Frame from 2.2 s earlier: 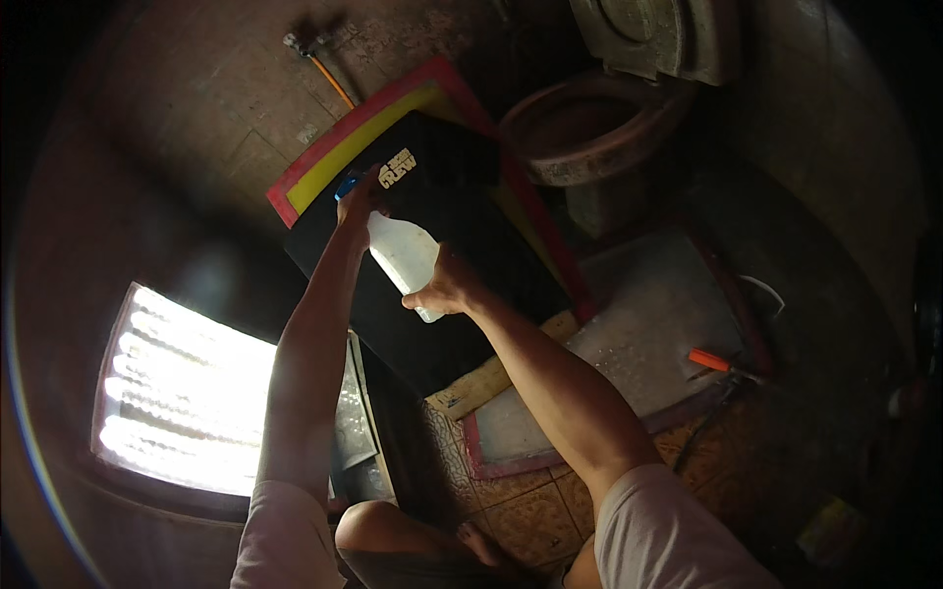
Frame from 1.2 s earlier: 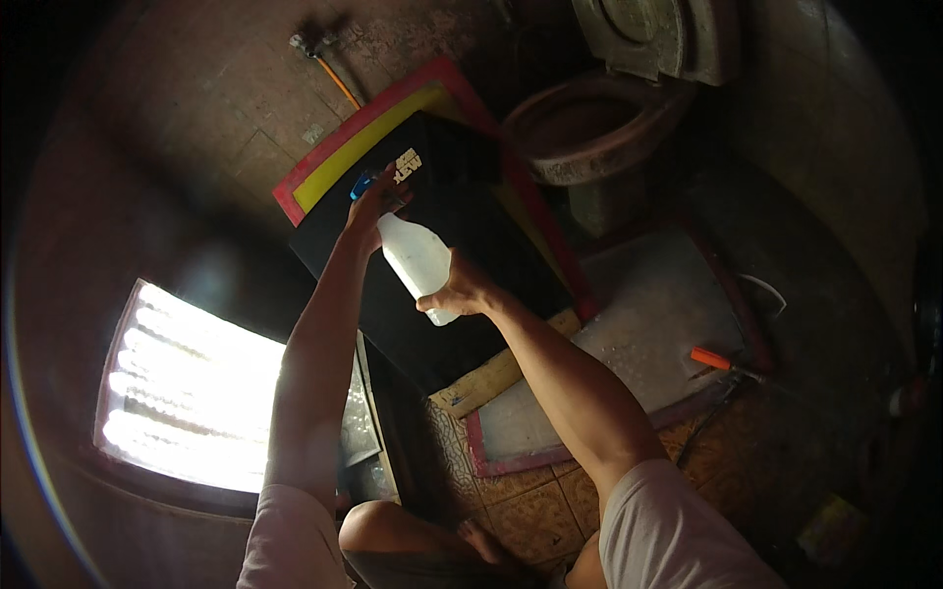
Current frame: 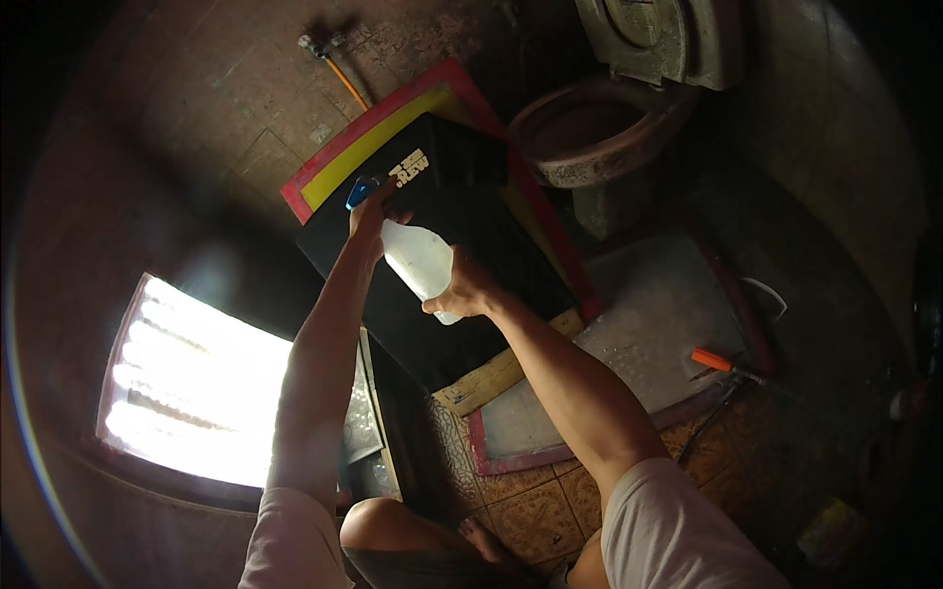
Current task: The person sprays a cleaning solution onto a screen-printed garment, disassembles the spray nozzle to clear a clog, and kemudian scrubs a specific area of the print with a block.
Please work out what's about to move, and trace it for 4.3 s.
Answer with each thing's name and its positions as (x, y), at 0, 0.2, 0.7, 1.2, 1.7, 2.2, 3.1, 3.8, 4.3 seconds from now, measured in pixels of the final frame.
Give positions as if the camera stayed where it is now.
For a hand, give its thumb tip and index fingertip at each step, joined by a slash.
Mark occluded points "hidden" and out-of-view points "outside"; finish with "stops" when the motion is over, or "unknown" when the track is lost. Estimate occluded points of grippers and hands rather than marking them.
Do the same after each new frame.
white plastic spray bottle: (420, 262) (421, 262) (413, 263) (413, 272) (417, 283) (420, 278) stops
blue and grey trigger spray head with tube: (361, 191) (361, 190) (345, 193) (344, 201) (353, 211) (361, 205) stops
left hand: (392, 178)/(392, 186) (390, 168)/(397, 177) (371, 178)/(377, 185) (367, 177)/(378, 188) (384, 194)/(382, 203) (391, 187)/(389, 196) (390, 188)/(390, 195) (395, 177)/(395, 190) (390, 183)/(392, 192)
right hand: (430, 308)/(455, 254) (430, 306)/(455, 250) (422, 312)/(445, 245) (423, 321)/(443, 256) (425, 331)/(443, 272) (429, 325)/(447, 270) (428, 328)/(439, 277) (433, 320)/(449, 266) (432, 324)/(449, 268)

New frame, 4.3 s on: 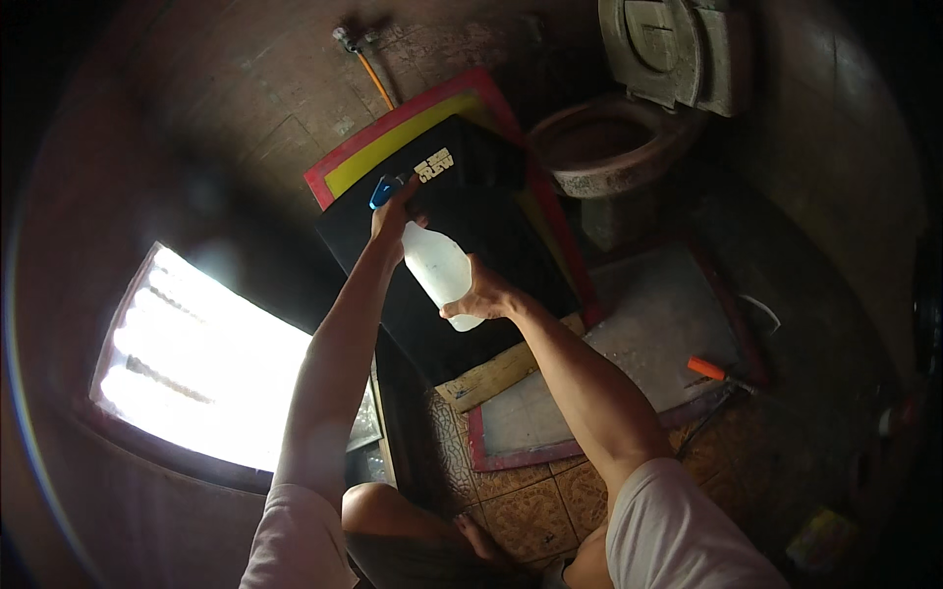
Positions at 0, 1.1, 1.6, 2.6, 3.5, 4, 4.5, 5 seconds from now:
white plastic spray bottle: (438, 267) (426, 267) (423, 266) (413, 280) (400, 379) (400, 382) (426, 363) (489, 286)
blue and grey trigger spray head with tube: (385, 190) (364, 192) (362, 191) (347, 202) (342, 283) (341, 287) (376, 255) (457, 174)
left hand: (415, 179)/(415, 188) (396, 175)/(392, 189) (393, 178)/(395, 175) (368, 205)/(378, 202) (362, 294)/(382, 290) (362, 291)/(389, 299) (419, 302)/(373, 284) (534, 332)/(459, 276)
right hand: (444, 316)/(462, 265) (435, 317)/(450, 260) (433, 317)/(450, 259) (430, 330)/(423, 272) (365, 231)/(394, 253) (364, 247)/(368, 240) (356, 278)/(371, 261) (446, 186)/(451, 186)

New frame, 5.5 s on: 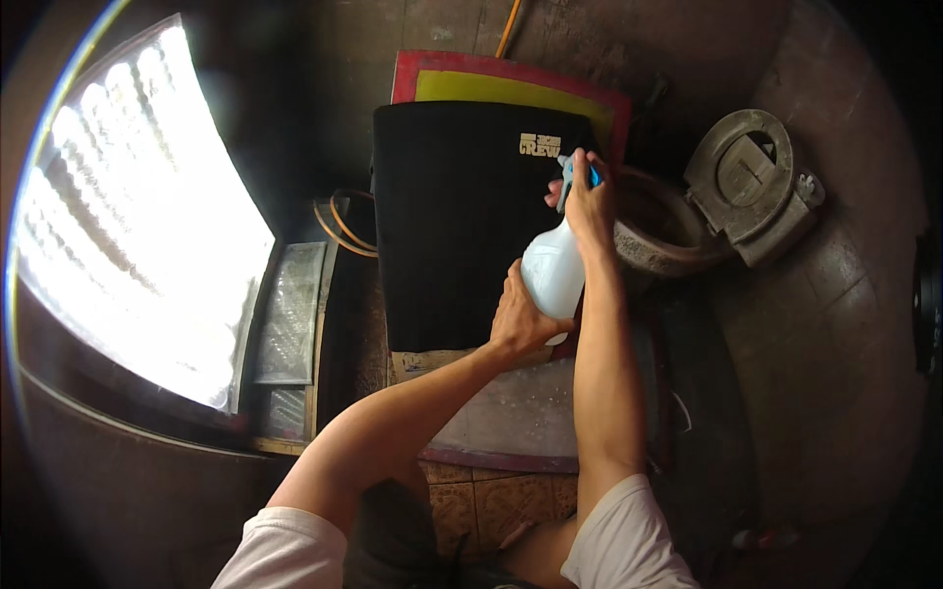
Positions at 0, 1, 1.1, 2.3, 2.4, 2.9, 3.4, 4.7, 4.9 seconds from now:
white plastic spray bottle: (553, 274) (550, 251) (550, 251) (539, 253) (538, 252) (541, 254) (541, 256) (498, 387) (493, 414)
blue and grey trigger spray head with tube: (584, 172) (564, 155) (569, 154) (563, 158) (563, 159) (565, 161) (562, 162) (587, 392) (576, 425)
left hand: (574, 324)/(518, 260) (570, 299)/(516, 242) (569, 299)/(515, 242) (561, 302)/(504, 245) (560, 302)/(504, 245) (562, 305)/(506, 247) (555, 310)/(506, 247) (468, 425)/(472, 352) (463, 445)/(472, 379)
right hand: (577, 149)/(567, 162) (563, 131)/(556, 143) (561, 133)/(557, 146) (552, 140)/(558, 142) (555, 140)/(563, 141) (554, 145)/(563, 148) (563, 143)/(558, 150) (568, 378)/(565, 366) (560, 424)/(565, 419)

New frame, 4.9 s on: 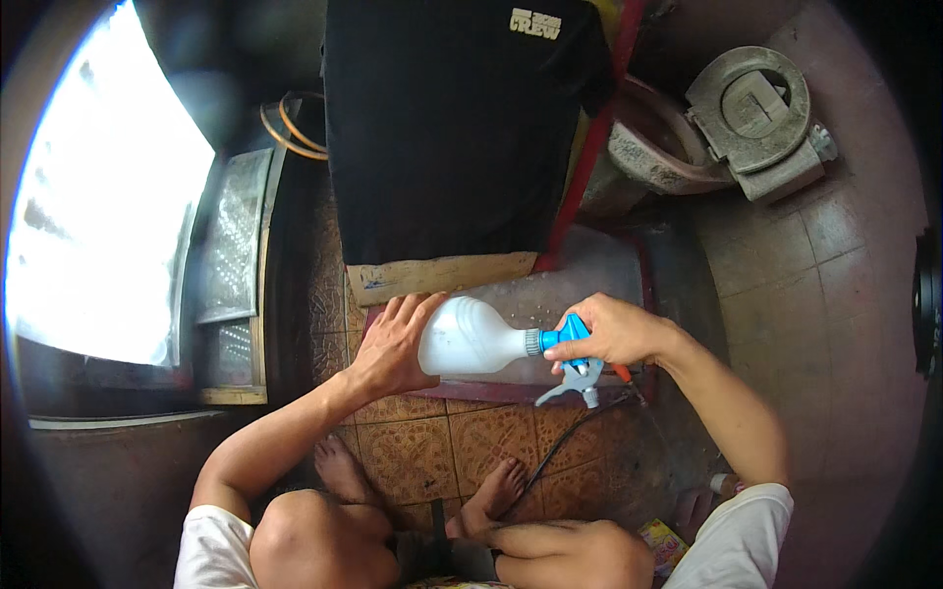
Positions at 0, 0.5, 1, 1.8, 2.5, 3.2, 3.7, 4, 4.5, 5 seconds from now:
white plastic spray bottle: (469, 337) (470, 374) (457, 375) (455, 414) (474, 396) (437, 360) (415, 359) stops
blue and grey trigger spray head with tube: (572, 353) (562, 350) (553, 347) (542, 456) (538, 404) (651, 349) (595, 392) (559, 391) (557, 371) (557, 362)
left hand: (433, 375)/(442, 294) (434, 402)/(453, 330) (436, 416)/(433, 340) (425, 444)/(459, 373) (445, 428)/(462, 358) (428, 399)/(416, 333) (424, 401)/(392, 325) (473, 374)/(464, 318) (555, 362)/(552, 343) (548, 322)/(528, 335)
right hand: (554, 353)/(557, 345) (535, 416)/(537, 372) (558, 374)/(554, 369) (539, 452)/(508, 450) (531, 420)/(543, 403) (642, 363)/(643, 331) (579, 392)/(597, 354) (545, 387)/(569, 335) (555, 377)/(560, 331) (536, 360)/(559, 357)

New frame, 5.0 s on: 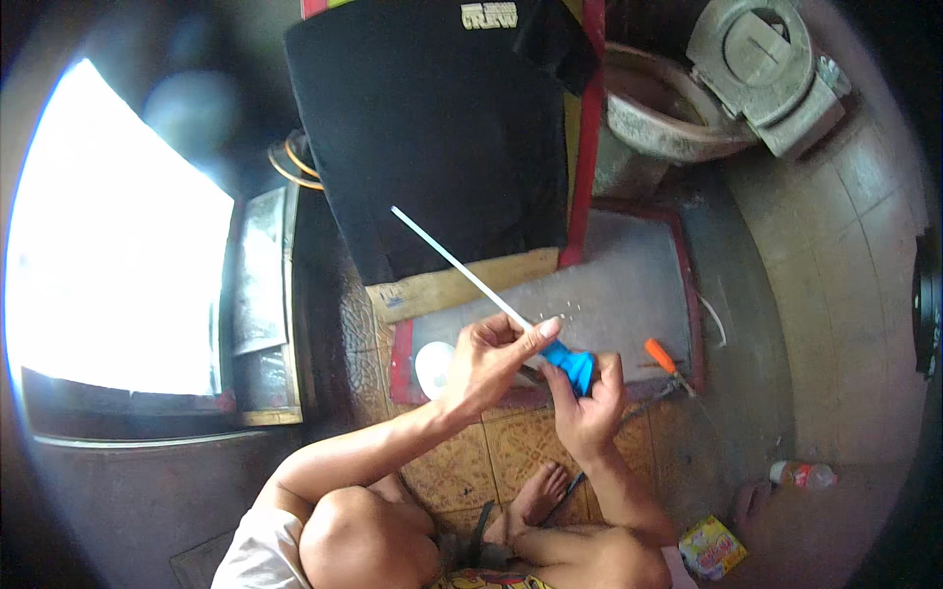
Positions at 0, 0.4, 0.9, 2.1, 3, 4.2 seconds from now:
blue and grey trigger spray head with tube: (569, 367) (585, 323) (607, 337) hidden outside outside
left hand: (550, 327)/(540, 341) (542, 288)/(549, 287) (599, 275)/(586, 287) outside (419, 2)/(414, 5) (411, 10)/(398, 21)
right hand: (547, 366)/(572, 361) (574, 323)/(587, 294) (596, 359)/(606, 340) unknown

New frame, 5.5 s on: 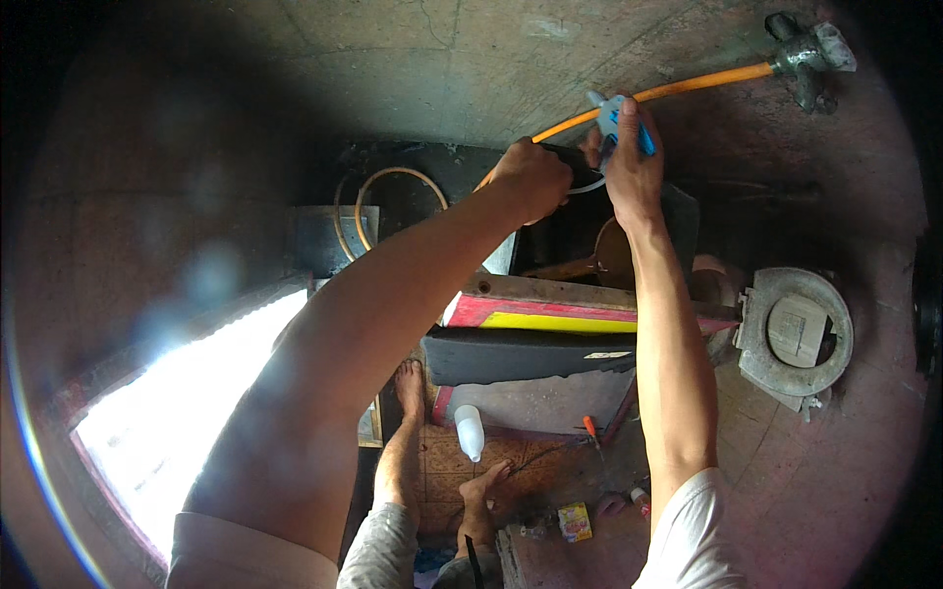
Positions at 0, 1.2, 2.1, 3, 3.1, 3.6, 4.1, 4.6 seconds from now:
blue and grey trigger spray head with tube: (623, 127) (620, 126) (604, 126) (614, 124) stops
right hand: (628, 102)/(604, 99) (627, 106)/(612, 97) (604, 105)/(591, 97) (625, 101)/(609, 98) (628, 101)/(612, 100) (622, 97)/(599, 95) (619, 100)/(598, 99) (631, 96)/(596, 102)

